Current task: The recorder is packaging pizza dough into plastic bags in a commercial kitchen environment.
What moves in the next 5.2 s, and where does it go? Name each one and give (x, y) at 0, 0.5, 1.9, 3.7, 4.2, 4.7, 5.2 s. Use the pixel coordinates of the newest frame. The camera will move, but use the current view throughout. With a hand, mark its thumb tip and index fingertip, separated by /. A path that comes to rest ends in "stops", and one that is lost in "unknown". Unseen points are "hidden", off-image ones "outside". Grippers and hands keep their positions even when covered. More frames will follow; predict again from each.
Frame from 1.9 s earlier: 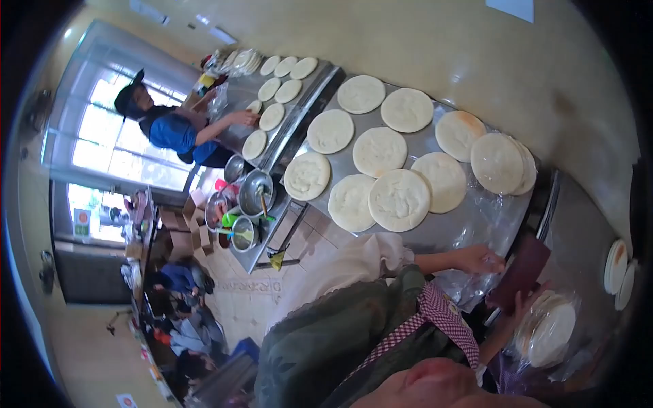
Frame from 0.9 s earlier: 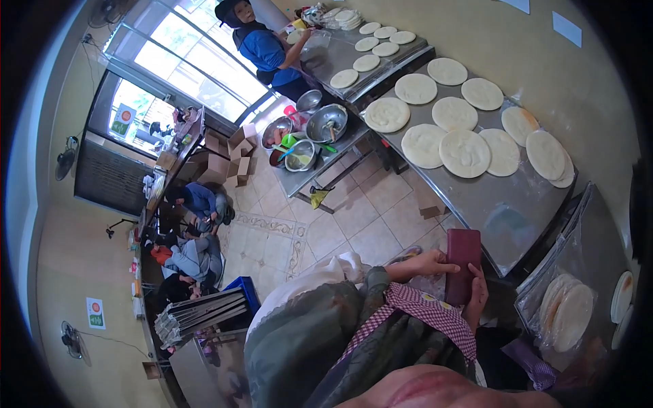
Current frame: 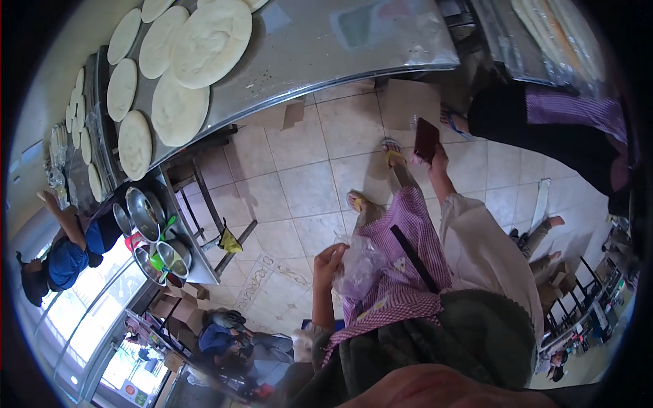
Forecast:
maroon wallet-style phone case: (425, 140) (427, 104) hidden hidden hidden hidden hidden
clear plastic bag: (362, 267) (351, 249) (107, 195) outside (98, 99) (95, 128) (90, 136)
left hand: (343, 248)/(346, 248) (326, 241)/(333, 242) (87, 242)/(89, 208) (112, 54)/(109, 33) (79, 127)/(78, 116) (79, 169)/(80, 164) (72, 176)/(74, 173)
right hand: (435, 145)/(434, 140) (430, 112)/(435, 115) (84, 105)/(94, 105) unknown

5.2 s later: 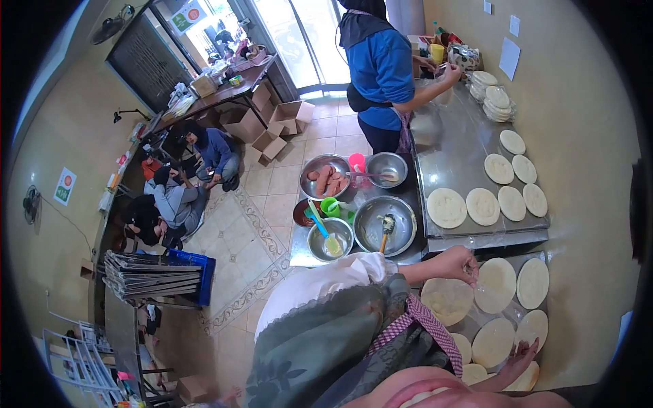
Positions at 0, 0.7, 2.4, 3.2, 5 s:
clear plastic bag: (480, 306) (468, 301) (467, 333) (469, 334) (482, 332)
large round pizza base: (472, 376) (472, 376) (472, 376) hidden (457, 389)
left hand: (473, 288)/(473, 278) (455, 280)/(453, 276) (468, 329)/(466, 330) (472, 323)/(467, 322) (504, 299)/(503, 305)
right hand: (534, 344)/(539, 339) (524, 369)/(528, 371) (478, 323)/(489, 323) (495, 337)/(501, 336) outside/(449, 404)

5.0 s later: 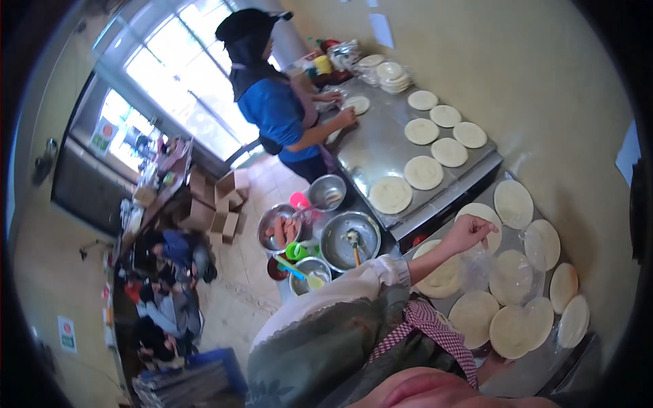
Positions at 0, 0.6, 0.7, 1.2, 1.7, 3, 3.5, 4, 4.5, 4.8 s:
clear plastic bag: (495, 270) (476, 237) (476, 240) (521, 289) (535, 306) (540, 327) (521, 366) (533, 382) (525, 395) (526, 393)
large round pizza base: (513, 331) (535, 333) (535, 337) (535, 355) (534, 369) (533, 358) stops
left hand: (495, 229)/(499, 234) (465, 210)/(468, 213) (470, 210)/(469, 211) (534, 273)/(531, 269) (548, 303)/(549, 294) (557, 311)/(561, 297) (514, 319)/(513, 313) (558, 338)/(547, 350) (559, 334)/(546, 339) (561, 327)/(546, 334)
right hand: (512, 358)/(515, 349) (532, 292)/(524, 276) unknown

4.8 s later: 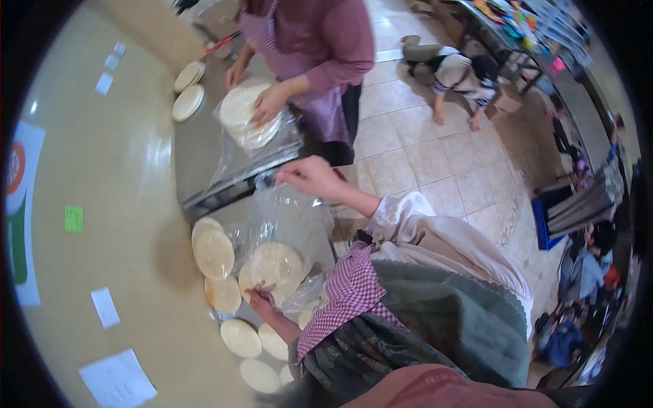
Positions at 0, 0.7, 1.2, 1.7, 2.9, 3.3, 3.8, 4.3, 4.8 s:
clear plastic bag: (289, 243) (279, 254) (288, 238) (294, 249) (264, 260) (266, 264) (250, 299) (299, 271) (264, 266)
large round pizza base: (276, 270) (276, 270) (276, 270) (276, 270) (276, 270) (276, 270) (276, 270) (276, 270) (273, 229)
left hand: (244, 290)/(261, 283) (273, 309)/(269, 301) (256, 289)/(263, 286) (255, 291)/(262, 290) (233, 315)/(240, 310) (260, 328)/(251, 327) (284, 282)/(266, 290) (281, 282)/(281, 284) (247, 276)/(246, 279)
right hand: (281, 178)/(284, 183) (266, 198)/(273, 197) (307, 187)/(319, 186) (317, 190)/(334, 190) (291, 232)/(291, 221) (257, 199)/(261, 205) (256, 253)/(248, 260) (279, 249)/(282, 257) (279, 213)/(276, 201)

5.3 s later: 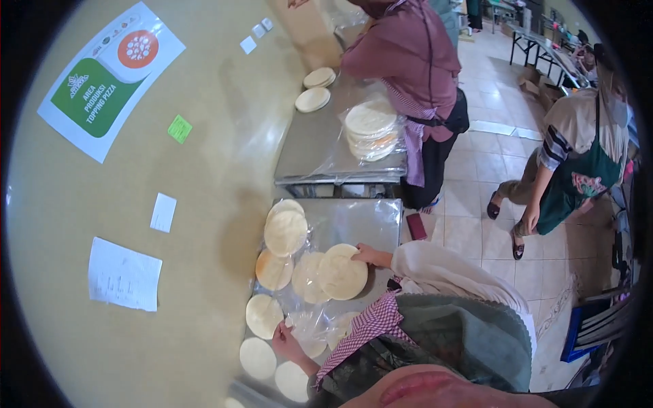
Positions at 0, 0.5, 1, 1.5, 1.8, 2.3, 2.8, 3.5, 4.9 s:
clear plastic bag: (306, 306) (305, 290) (300, 270) (297, 267) (296, 283) (262, 342) (268, 336) (298, 306) (322, 301)
large round pizza base: (342, 271) (344, 269) (344, 269) (344, 269) (344, 269) (351, 262) (338, 261) (353, 284) (344, 287)
left hand: (282, 324)/(283, 323) (265, 317)/(269, 314) (260, 297)/(265, 294) (261, 300)/(262, 297) (255, 305)/(257, 303) (241, 362)/(241, 359) (270, 322)/(268, 322) (311, 291)/(310, 292) (326, 311)/(324, 314)
right hand: (350, 261)/(352, 253) (374, 240)/(373, 235) (409, 150)/(406, 153) (393, 126)/(388, 127) (377, 142)/(372, 143) (363, 244)/(367, 230) (349, 248)/(351, 241) (359, 264)/(358, 266) (325, 269)/(327, 267)

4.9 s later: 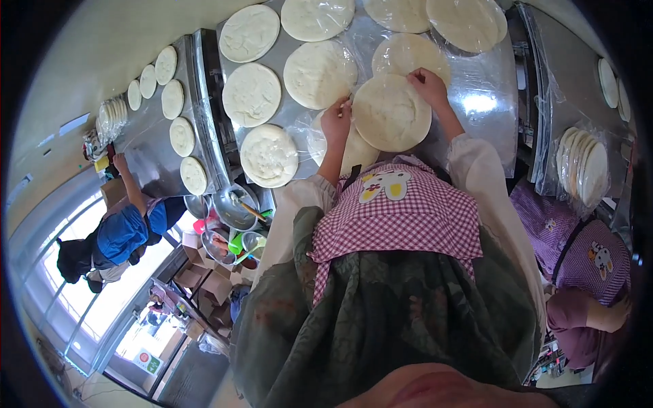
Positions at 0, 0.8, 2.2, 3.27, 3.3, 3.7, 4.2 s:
clear plastic bag: (362, 87) (392, 102) (401, 107) (410, 112) (409, 115) (382, 134) (386, 167)
large round pizza base: (392, 112) (397, 130) (405, 131) (402, 134) (401, 134) (398, 125) (399, 167)
left hand: (353, 102)/(345, 97) (367, 101)/(367, 99) (364, 123)/(363, 116) (366, 125)/(360, 113) (367, 126)/(362, 113) (341, 117)/(338, 102) (339, 166)/(340, 143)
right hand: (408, 79)/(411, 78) (427, 105)/(425, 106) (439, 142)/(439, 142) (434, 137)/(434, 138) (435, 136)/(436, 137) (452, 114)/(453, 120) (455, 155)/(454, 159)

